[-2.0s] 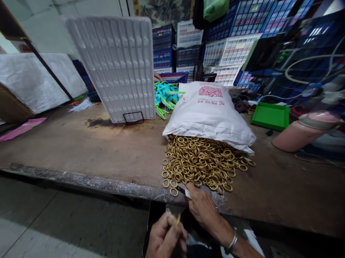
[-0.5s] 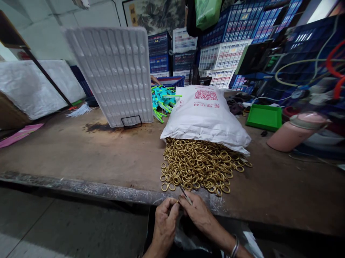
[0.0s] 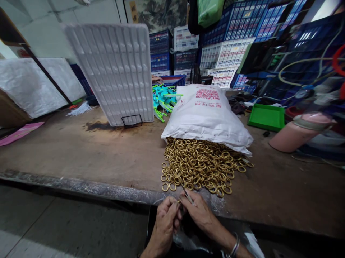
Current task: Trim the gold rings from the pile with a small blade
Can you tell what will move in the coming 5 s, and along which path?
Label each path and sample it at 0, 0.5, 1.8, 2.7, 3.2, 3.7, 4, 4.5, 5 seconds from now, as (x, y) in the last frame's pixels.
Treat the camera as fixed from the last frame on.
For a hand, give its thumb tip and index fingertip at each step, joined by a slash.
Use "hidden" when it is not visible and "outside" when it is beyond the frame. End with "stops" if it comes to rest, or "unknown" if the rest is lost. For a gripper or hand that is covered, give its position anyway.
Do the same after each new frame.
small blade with white-wrapped handle: (188, 195) (182, 203) (173, 187) (184, 197) (188, 194) (190, 194) (191, 192) (188, 196) (189, 195)
gold ring: (179, 203) (175, 199) (159, 199) hidden hidden hidden hidden hidden hidden
gold ring: hidden hidden hidden (178, 195) (179, 197) (181, 202) stops
left hand: (177, 200)/(178, 211) (178, 198)/(176, 206) (158, 195)/(160, 192) (179, 197)/(179, 204) (182, 199)/(183, 206) (178, 196)/(179, 202) (179, 200)/(182, 200) (179, 201)/(180, 208) (178, 199)/(180, 210)
right hand: (181, 195)/(182, 203) (190, 210)/(181, 206) (183, 190)/(175, 185) (178, 198)/(175, 191) (181, 193)/(184, 204) (181, 195)/(182, 201) (180, 196)/(182, 200) (179, 194)/(182, 205) (181, 194)/(183, 205)

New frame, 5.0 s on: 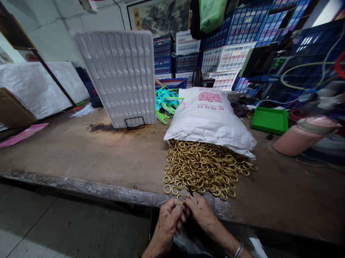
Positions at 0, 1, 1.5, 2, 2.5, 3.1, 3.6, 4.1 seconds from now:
small blade with white-wrapped handle: (192, 198) (188, 196) (185, 206) (187, 196) (178, 201) (188, 196) (191, 194) (188, 196)
gold ring: (183, 206) (178, 206) (177, 203) (153, 192) (154, 196) hidden hidden hidden
gold ring: (181, 198) (181, 198) (181, 198) (181, 198) (180, 197) (180, 197) (181, 205) (176, 198)
left hand: (182, 202)/(184, 213) (178, 202)/(178, 212) (180, 203)/(179, 213) (152, 191)/(154, 196) (151, 190)/(153, 195) (161, 194)/(162, 201) (180, 202)/(184, 201) (181, 200)/(183, 206)
right hand: (184, 196)/(186, 207) (198, 205)/(189, 201) (194, 212)/(183, 206) (194, 202)/(188, 200) (186, 203)/(180, 196) (184, 196)/(184, 200) (181, 199)/(183, 205) (178, 196)/(182, 206)

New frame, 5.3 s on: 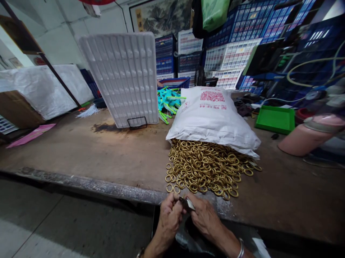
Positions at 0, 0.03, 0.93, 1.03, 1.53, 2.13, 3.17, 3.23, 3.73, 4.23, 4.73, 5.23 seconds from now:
small blade with white-wrapped handle: (188, 204) (188, 204) (184, 203) (184, 203) (184, 192) (176, 193) (182, 195) (182, 195) (186, 195) (186, 197) (189, 194) (190, 193)
gold ring: (178, 199) (178, 199) (174, 201) (174, 201) (164, 198) (158, 196) hidden hidden hidden hidden hidden hidden
gold ring: (177, 189) (177, 189) (177, 189) (177, 189) (177, 189) hidden hidden hidden (180, 197) (180, 198) (179, 198) (180, 201)
left hand: (183, 198)/(182, 205) (183, 198)/(182, 205) (179, 199)/(176, 207) (179, 199)/(177, 207) (165, 195)/(166, 203) (156, 191)/(160, 192) (160, 191)/(162, 198) (161, 192)/(164, 199) (182, 196)/(183, 204) (182, 198)/(181, 206) (180, 195)/(181, 205) (180, 198)/(182, 207)
right hand: (195, 211)/(187, 209) (195, 211)/(187, 209) (195, 211)/(184, 204) (194, 212)/(183, 206) (193, 199)/(184, 193) (185, 197)/(177, 186) (190, 199)/(183, 190) (190, 199)/(185, 192) (185, 195)/(184, 198) (184, 198)/(183, 202) (181, 193)/(184, 202) (182, 192)/(184, 202)

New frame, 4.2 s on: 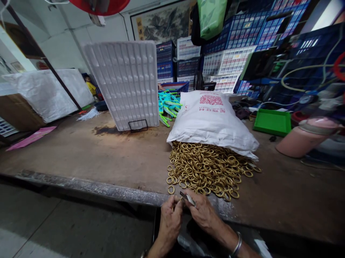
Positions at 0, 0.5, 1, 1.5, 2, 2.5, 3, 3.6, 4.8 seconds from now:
small blade with white-wrapped handle: (188, 198) (191, 195) (192, 194) (187, 204) (186, 195) (170, 190) (170, 187) (177, 185) (189, 173)
gold ring: (182, 199) (181, 199) (183, 202) (178, 200) (171, 199) (149, 193) (151, 192) hidden hidden
left hand: (184, 199)/(183, 208) (182, 196)/(183, 206) (183, 199)/(184, 208) (182, 199)/(182, 208) (169, 200)/(170, 207) (149, 188)/(151, 193) (150, 189)/(153, 189) (163, 195)/(162, 198) (179, 201)/(179, 205)
right hand: (186, 199)/(185, 204) (183, 193)/(186, 203) (184, 193)/(186, 203) (195, 210)/(186, 206) (197, 200)/(188, 194) (177, 193)/(172, 185) (176, 190)/(173, 186) (182, 189)/(180, 187) (187, 175)/(188, 178)

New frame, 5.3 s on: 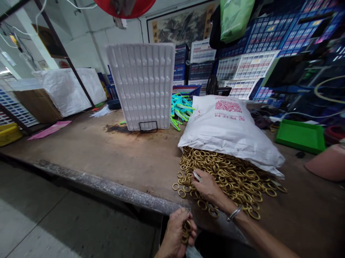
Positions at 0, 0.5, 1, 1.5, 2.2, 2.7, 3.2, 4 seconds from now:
small blade with white-wrapped handle: (196, 176) (187, 182) (173, 176) (161, 169) (165, 171) (199, 197) (227, 207) (245, 227)
gold ring: hidden hidden hidden hidden hidden (191, 208) (214, 225) (233, 236)
left hand: (190, 209)/(192, 217) (189, 208)/(192, 217) (188, 207)/(193, 216) (189, 211)/(192, 217) (188, 213)/(189, 217) (190, 211)/(189, 209) (215, 233)/(216, 230) (236, 236)/(231, 243)
right hand: (194, 179)/(195, 181) (188, 186)/(188, 188) (174, 180)/(175, 183) (164, 174)/(162, 175) (168, 176)/(167, 177) (192, 201)/(191, 200) (211, 212)/(214, 217) (235, 225)/(236, 235)

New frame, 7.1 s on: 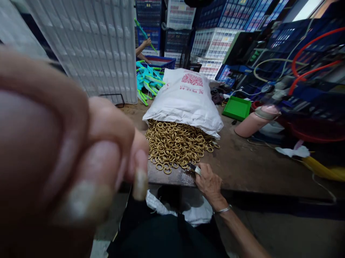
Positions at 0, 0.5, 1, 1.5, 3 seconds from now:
small blade with white-wrapped handle: (195, 168) (195, 169) (196, 170) (184, 173) (171, 184)
gold ring: hidden hidden hidden (175, 178) (166, 179)
right hand: (199, 170)/(198, 167) (198, 170)/(198, 167) (199, 171)/(197, 168) (175, 177)/(178, 181) (177, 189)/(168, 186)

